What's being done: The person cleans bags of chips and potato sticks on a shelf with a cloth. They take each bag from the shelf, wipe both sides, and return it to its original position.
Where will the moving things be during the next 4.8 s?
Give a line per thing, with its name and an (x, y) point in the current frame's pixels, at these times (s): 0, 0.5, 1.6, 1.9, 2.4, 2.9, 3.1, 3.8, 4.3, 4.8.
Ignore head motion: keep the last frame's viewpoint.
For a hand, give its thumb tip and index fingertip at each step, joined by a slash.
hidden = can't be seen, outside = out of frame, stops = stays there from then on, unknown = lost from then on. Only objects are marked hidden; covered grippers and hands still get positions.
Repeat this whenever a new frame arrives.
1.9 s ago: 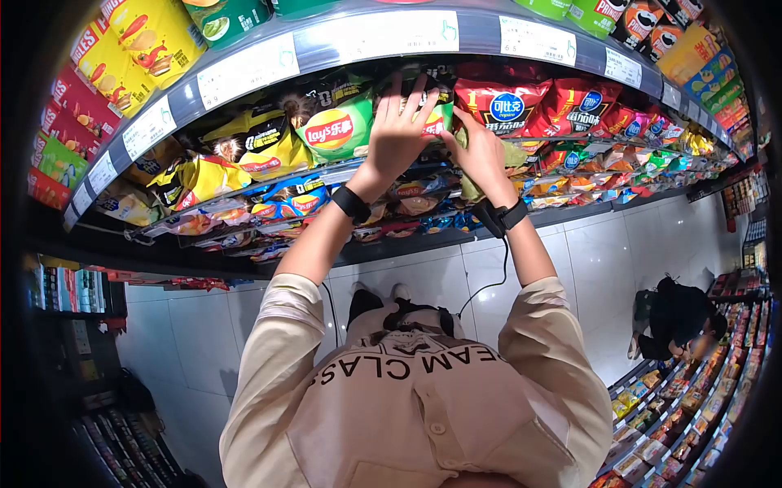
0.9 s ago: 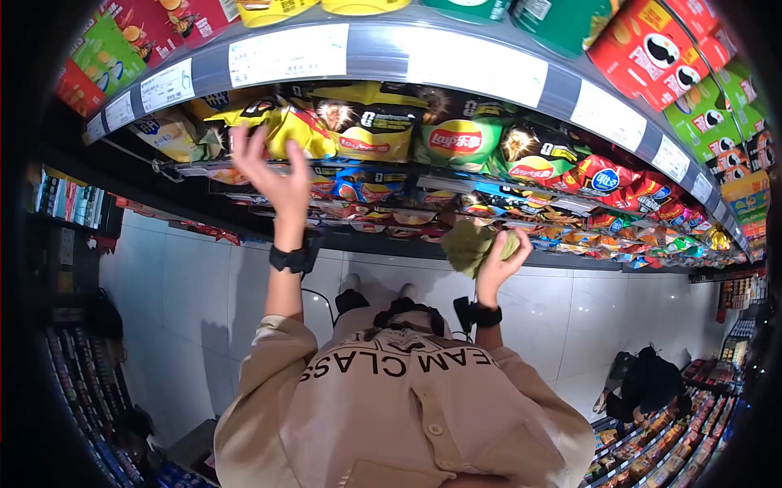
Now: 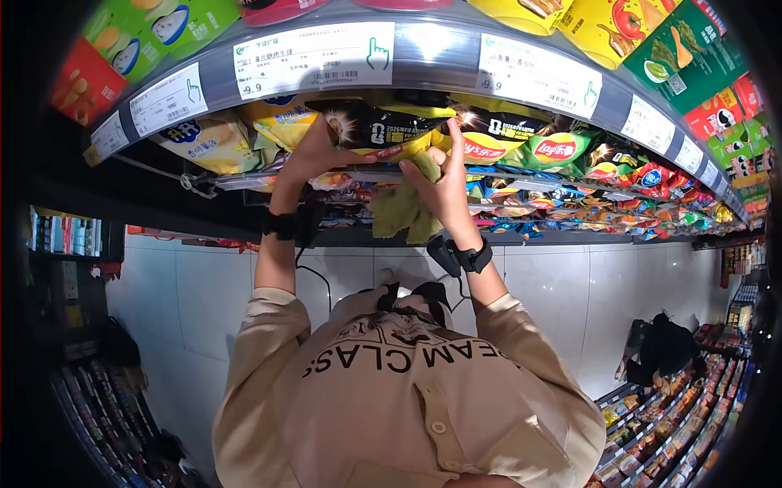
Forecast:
green cleaning cloth: (407, 205) (404, 203) (405, 238) (401, 219) (344, 228) (419, 227) (410, 234) (395, 230) (387, 211) (421, 218)
yellow and black Lay's chip bag: (385, 134) (367, 114) (360, 211) (348, 196) (311, 176) (327, 189) (329, 213) (335, 220) (345, 226) (362, 225)
left hand: (371, 159)/(349, 117) (325, 115)/(323, 105) (358, 224)/(330, 204) (350, 209)/(321, 193) (287, 195)/(285, 184) (287, 207)/(291, 185) (293, 218)/(290, 190) (323, 248)/(335, 232) (331, 248)/(350, 236) (354, 257)/(369, 244)
right hand: (406, 166)/(451, 118) (427, 159)/(462, 124) (389, 242)/(413, 192) (386, 259)/(379, 224) (350, 260)/(323, 240) (417, 234)/(412, 197) (396, 234)/(385, 206) (387, 247)/(386, 195) (379, 261)/(358, 222) (412, 247)/(405, 209)

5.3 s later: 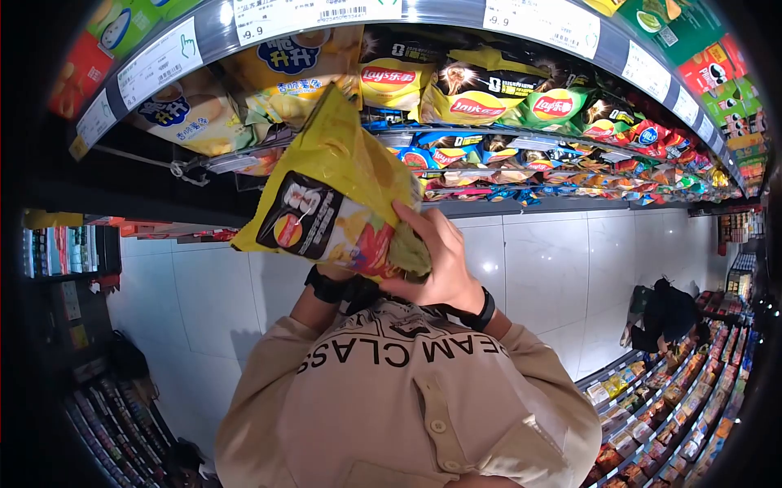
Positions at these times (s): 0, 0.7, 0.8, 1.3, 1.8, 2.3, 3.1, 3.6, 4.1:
green cleaning cloth: (411, 250) (449, 243) (448, 247) (457, 153) (461, 136) (456, 105) (450, 107) (456, 107) (417, 151)
yellow and black Lay's chip bag: (335, 195) (397, 151) (390, 152) (378, 94) (390, 86) (378, 90) (381, 94) (387, 94) (396, 85)
left hand: (360, 221)/(374, 205) (348, 207)/(327, 121) (350, 202)/(336, 133) (371, 130)/(340, 95) (382, 110)/(363, 82) (356, 95)/(349, 83) (352, 80)/(349, 74) (353, 86)/(336, 82) (360, 76)/(334, 42)
right hand: (394, 266)/(406, 207) (415, 218)/(409, 161) (414, 215)/(405, 163) (416, 153)/(445, 98) (435, 122)/(457, 84) (433, 71)/(462, 44) (437, 80)/(454, 73) (448, 82)/(458, 74) (399, 133)/(421, 77)

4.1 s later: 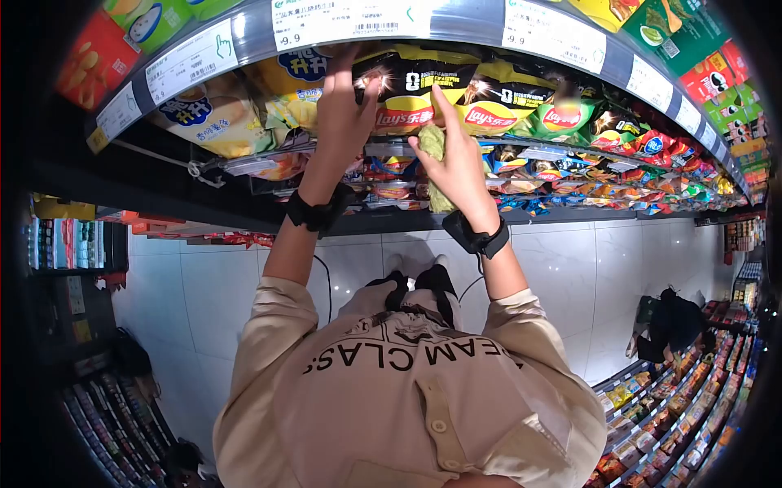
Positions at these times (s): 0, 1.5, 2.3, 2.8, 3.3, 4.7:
green cleaning cloth: (434, 159) (250, 161) (323, 196) (282, 184) (251, 196) (288, 184)
yellow and black Lay's chip bag: (413, 95) (395, 99) stops
cream potato sticks pouch: (210, 122) (202, 127) (281, 210) (258, 195) (223, 178) (224, 212)
left hand: (380, 86)/(355, 52) (198, 111)/(181, 105) (282, 246)/(280, 217) (271, 234)/(272, 214) (239, 220)/(225, 198) (222, 234)/(223, 216)
right hand: (417, 141)/(439, 89) (228, 138)/(244, 120) (304, 200)/(343, 175) (282, 207)/(278, 163) (256, 237)/(232, 209) (270, 235)/(275, 175)

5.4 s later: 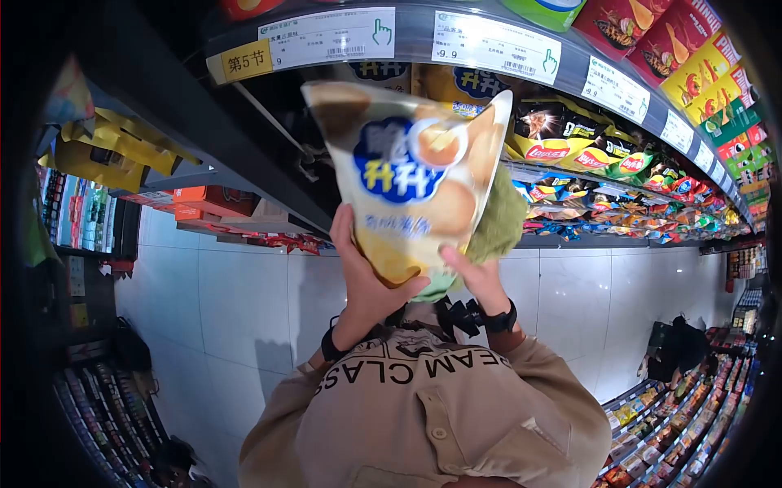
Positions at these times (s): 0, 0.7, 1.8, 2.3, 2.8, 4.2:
green cleaning cloth: (499, 217) (365, 294) (502, 202) (517, 183) (475, 274) (427, 120)
cream potato sticks pouch: (406, 189) hidden hidden (415, 197) (443, 200) (352, 107)
right hand: (438, 252)/(459, 204) (403, 298)/(391, 274) (484, 247)/(488, 211) (494, 207)/(508, 188) (468, 233)/(470, 214) (414, 117)/(422, 99)

